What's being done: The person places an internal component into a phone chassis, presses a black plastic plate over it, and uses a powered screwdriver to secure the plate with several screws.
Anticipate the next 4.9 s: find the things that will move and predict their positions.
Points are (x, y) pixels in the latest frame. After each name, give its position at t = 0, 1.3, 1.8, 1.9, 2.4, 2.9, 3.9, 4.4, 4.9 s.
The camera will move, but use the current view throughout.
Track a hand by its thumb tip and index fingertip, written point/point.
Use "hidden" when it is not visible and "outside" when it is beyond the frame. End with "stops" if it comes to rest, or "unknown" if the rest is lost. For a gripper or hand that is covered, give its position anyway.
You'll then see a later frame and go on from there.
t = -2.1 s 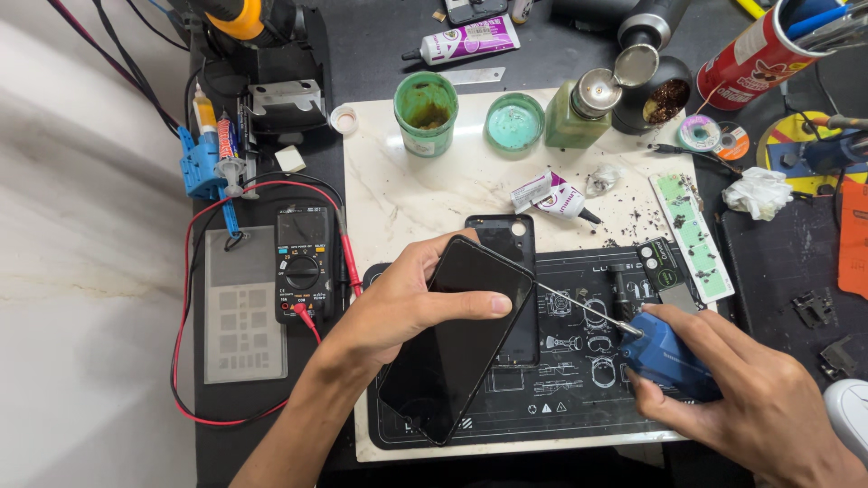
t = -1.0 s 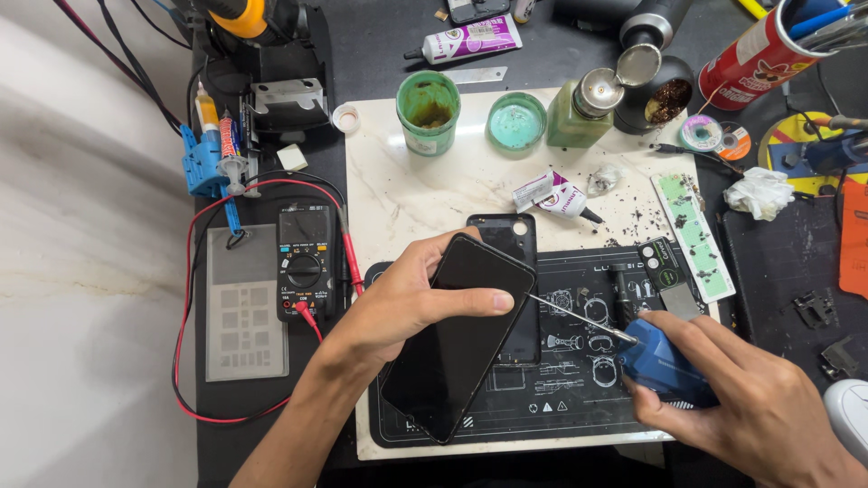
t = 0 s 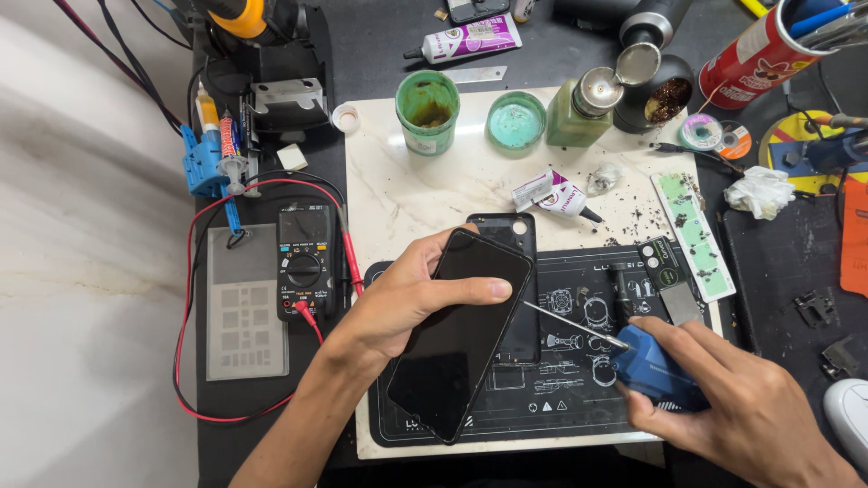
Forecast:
black smartphone: (460, 335) (460, 324) (457, 323) (458, 323) (458, 324) (452, 294) (469, 242) (471, 270) (475, 272)
blue powered screwdriver: (655, 369) (638, 386) (638, 380) (641, 377) (637, 378) (649, 373) (657, 364) (652, 364) (646, 357)
left hand: (503, 292)/(509, 254) (496, 274)/(499, 248) (495, 270)/(496, 245) (494, 271)/(498, 246) (497, 271)/(497, 246) (464, 223)/(477, 219) (449, 206)/(478, 201) (486, 267)/(497, 232) (489, 275)/(503, 223)
right hand: (633, 396)/(640, 323) (616, 420)/(617, 338) (619, 411)/(624, 327) (621, 407)/(627, 326) (612, 409)/(621, 325) (623, 400)/(632, 330) (630, 388)/(642, 321) (626, 389)/(636, 318) (622, 384)/(631, 313)

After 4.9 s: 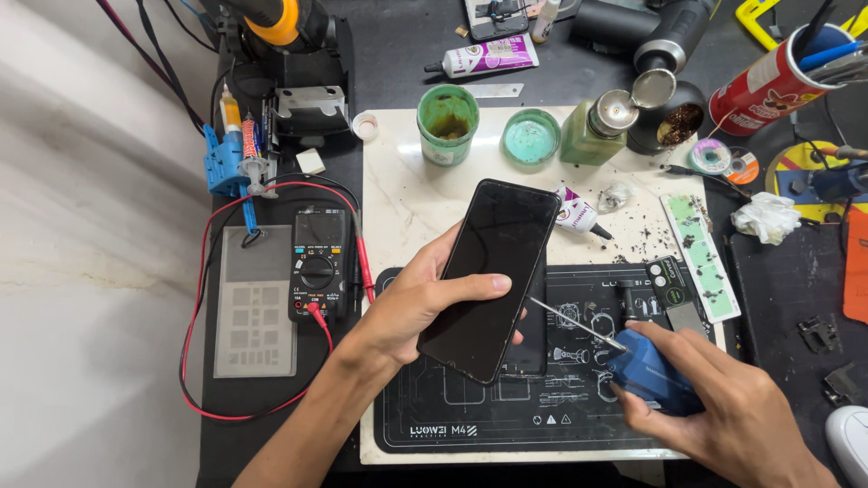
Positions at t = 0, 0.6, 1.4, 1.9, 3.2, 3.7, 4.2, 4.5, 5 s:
black smartphone: (490, 281) (489, 281) (490, 279) (486, 274) (483, 269) stops
blue powered screwdriver: (652, 373) (650, 377) (650, 377) (639, 384) (638, 391) (635, 393) (634, 397) (633, 400) (626, 407)
left hand: (505, 284)/(518, 234) (502, 287)/(508, 222) (503, 283)/(512, 223) (503, 273)/(511, 231) (500, 269)/(508, 230) (498, 267)/(506, 230) stops
right hand: (628, 399)/(638, 328) (625, 405)/(632, 330) (626, 406)/(633, 332) (616, 412)/(623, 337) (615, 418)/(615, 343) (613, 421)/(614, 347) (613, 428)/(612, 354) (612, 431)/(607, 353) (609, 436)/(601, 360)

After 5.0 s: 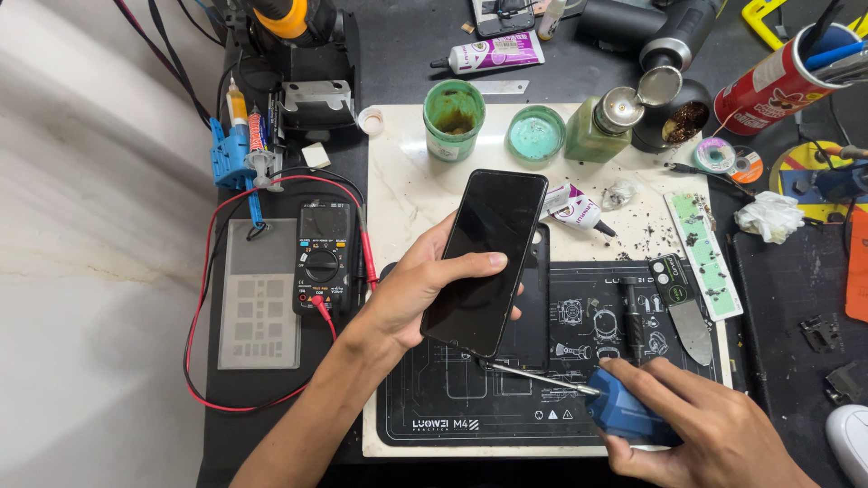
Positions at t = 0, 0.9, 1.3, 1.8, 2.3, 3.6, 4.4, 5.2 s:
black smartphone: (486, 263) (491, 269) (492, 269) (491, 269) (489, 269) (489, 268) (488, 264) (482, 227)
blue powered screwdriver: (629, 408) (642, 390) (639, 396) (638, 397) (636, 401) (640, 399) (639, 407) (666, 376)
left hand: (500, 261)/(507, 229) (508, 269)/(518, 232) (508, 268)/(518, 231) (507, 268)/(517, 231) (506, 268)/(516, 231) (505, 267)/(515, 230) (504, 264)/(510, 230) (494, 256)/(474, 187)
right hand: (612, 436)/(605, 360) (620, 417)/(621, 344) (617, 426)/(617, 350) (616, 427)/(618, 354) (614, 432)/(614, 357) (619, 430)/(620, 358) (620, 438)/(613, 362) (637, 394)/(655, 330)

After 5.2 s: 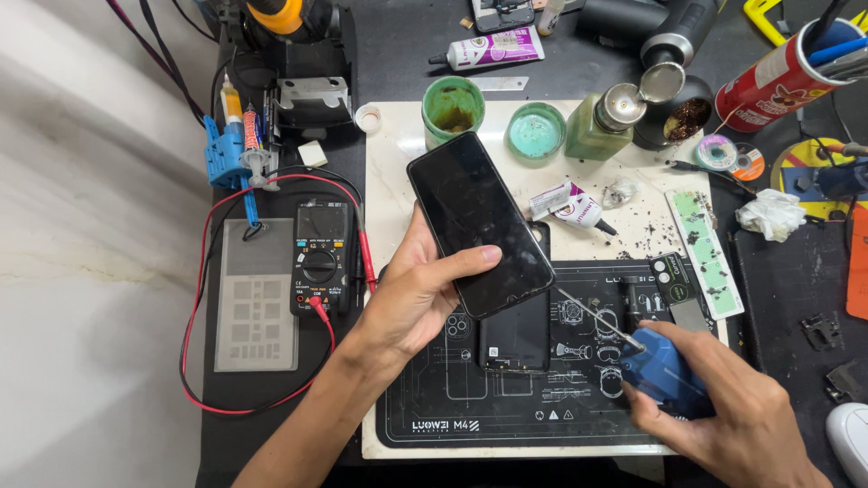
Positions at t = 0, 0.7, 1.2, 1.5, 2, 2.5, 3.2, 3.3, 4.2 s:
black smartphone: (480, 225) (480, 224) (480, 225) (478, 226) (474, 226) (471, 228) (463, 224) stops
blue powered screwdriver: (665, 374) (657, 375) (647, 382) (655, 377) (654, 378) (662, 374) (656, 376) stops
left hand: (492, 255)/(472, 184) (493, 256)/(467, 175) (494, 257)/(466, 177) (492, 256)/(466, 180) (492, 256)/(458, 177) (491, 259)/(457, 182) (489, 261)/(435, 168) (487, 261)/(433, 167) (492, 263)/(429, 163)
right hand: (635, 392)/(653, 328) (628, 397)/(646, 332) (621, 401)/(636, 338) (625, 398)/(646, 333) (623, 399)/(644, 334) (632, 392)/(650, 328) (629, 394)/(645, 330) stops

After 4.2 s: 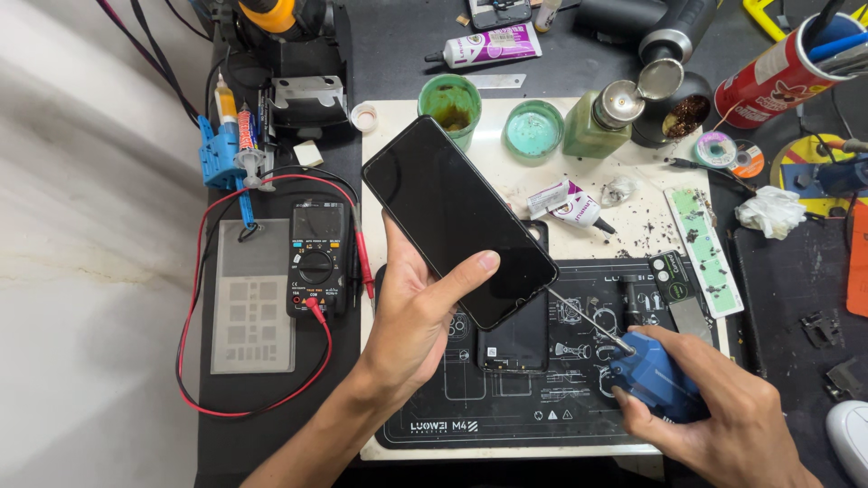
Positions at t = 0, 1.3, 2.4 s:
blue powered screwdriver: (656, 377) (637, 381) (610, 383)
left hand: (492, 264)/(428, 164) (489, 258)/(432, 174) (483, 251)/(440, 189)
right hand: (625, 399)/(642, 334) (611, 402)/(623, 339) (583, 406)/(591, 337)

